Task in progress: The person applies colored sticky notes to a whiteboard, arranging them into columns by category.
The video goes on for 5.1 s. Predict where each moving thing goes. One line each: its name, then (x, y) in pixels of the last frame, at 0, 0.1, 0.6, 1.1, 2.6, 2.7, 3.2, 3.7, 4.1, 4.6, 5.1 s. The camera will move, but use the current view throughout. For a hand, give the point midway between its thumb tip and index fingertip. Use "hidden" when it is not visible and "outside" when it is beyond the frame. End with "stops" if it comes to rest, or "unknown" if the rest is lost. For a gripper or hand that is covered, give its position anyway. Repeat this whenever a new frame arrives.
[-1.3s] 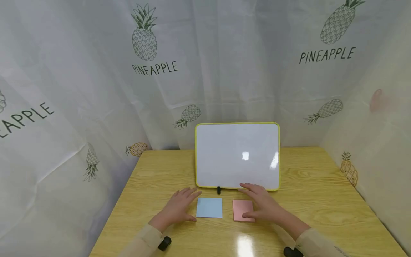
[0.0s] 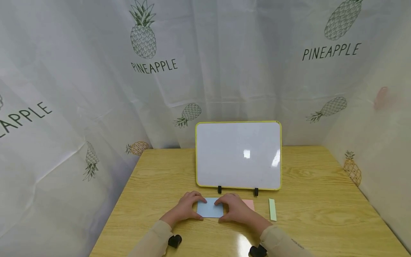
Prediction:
blue sticky note: (210, 208) (210, 208) (210, 207) (210, 205) (214, 198) (213, 198) (214, 197) (214, 197) (214, 195) (214, 193) (215, 191)
right hand: (216, 217) (217, 216) (217, 215) (217, 210) (223, 199) (223, 200) (223, 200) (222, 199) (222, 196) (223, 193) (223, 191)

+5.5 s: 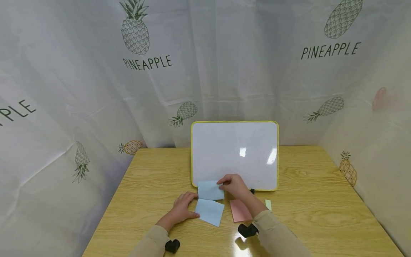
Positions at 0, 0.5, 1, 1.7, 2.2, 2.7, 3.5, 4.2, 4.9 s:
blue sticky note: (211, 190) (212, 188) (215, 182) (218, 184) (217, 182) (212, 174) (210, 151) (205, 139) (205, 137)
left hand: (200, 208) (201, 208) (201, 206) (203, 200) (204, 186) (201, 179) (200, 158) (194, 141) (194, 138)
right hand: (219, 188) (220, 184) (226, 180) (229, 183) (228, 181) (226, 177) (221, 157) (216, 144) (216, 142)

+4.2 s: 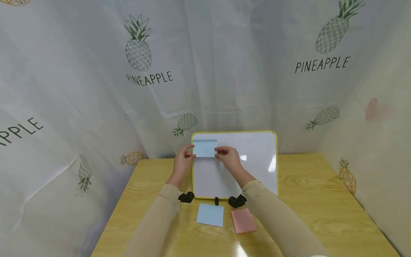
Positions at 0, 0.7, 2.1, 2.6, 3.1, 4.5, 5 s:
left hand: (195, 151) (195, 148) (196, 147) (198, 146) (200, 144) (210, 145) (215, 145)
right hand: (216, 154) (216, 152) (217, 152) (220, 155) (227, 174) (237, 220) (237, 224)

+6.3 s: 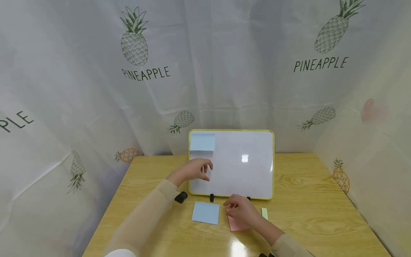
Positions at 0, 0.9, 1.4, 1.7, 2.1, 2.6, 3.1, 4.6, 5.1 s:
blue sticky note: hidden (205, 212) (206, 212) (205, 212) (206, 212) (206, 211) (206, 210) (208, 201) (208, 199)
left hand: (211, 177) (202, 214) (201, 221) (202, 221) (202, 220) (202, 216) (202, 214) stops
right hand: (226, 213) (212, 220) (212, 223) (211, 224) (211, 223) (211, 222) (213, 218) (219, 200) (220, 197)

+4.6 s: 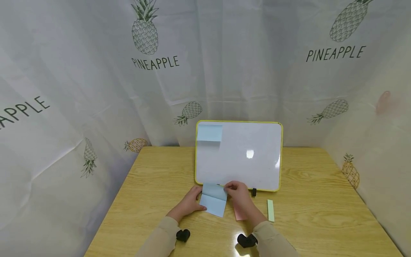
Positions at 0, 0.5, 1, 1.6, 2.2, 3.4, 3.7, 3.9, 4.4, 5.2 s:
blue sticky note: (215, 191) (215, 190) (216, 188) (218, 185) (221, 183) (219, 182) (216, 178) (215, 176) (212, 168) (210, 157)
left hand: (208, 202) (208, 203) (208, 202) (208, 202) (209, 203) (207, 187) (208, 184) (207, 181) (202, 169) (200, 157)
right hand: (226, 191) (226, 189) (226, 186) (227, 181) (231, 177) (231, 182) (229, 184) (227, 183) (223, 178) (220, 164)

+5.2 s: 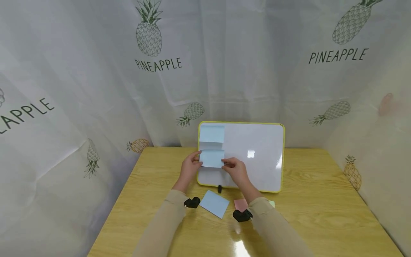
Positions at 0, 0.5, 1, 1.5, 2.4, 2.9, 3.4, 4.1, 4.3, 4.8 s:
left hand: (202, 158) (202, 155) (202, 154) (202, 154) (202, 153) (203, 153) (202, 154) (206, 154) (208, 154) (216, 154)
right hand: (223, 165) (222, 163) (222, 162) (222, 162) (222, 161) (224, 169) (230, 189) (240, 212) (239, 214) (240, 218)

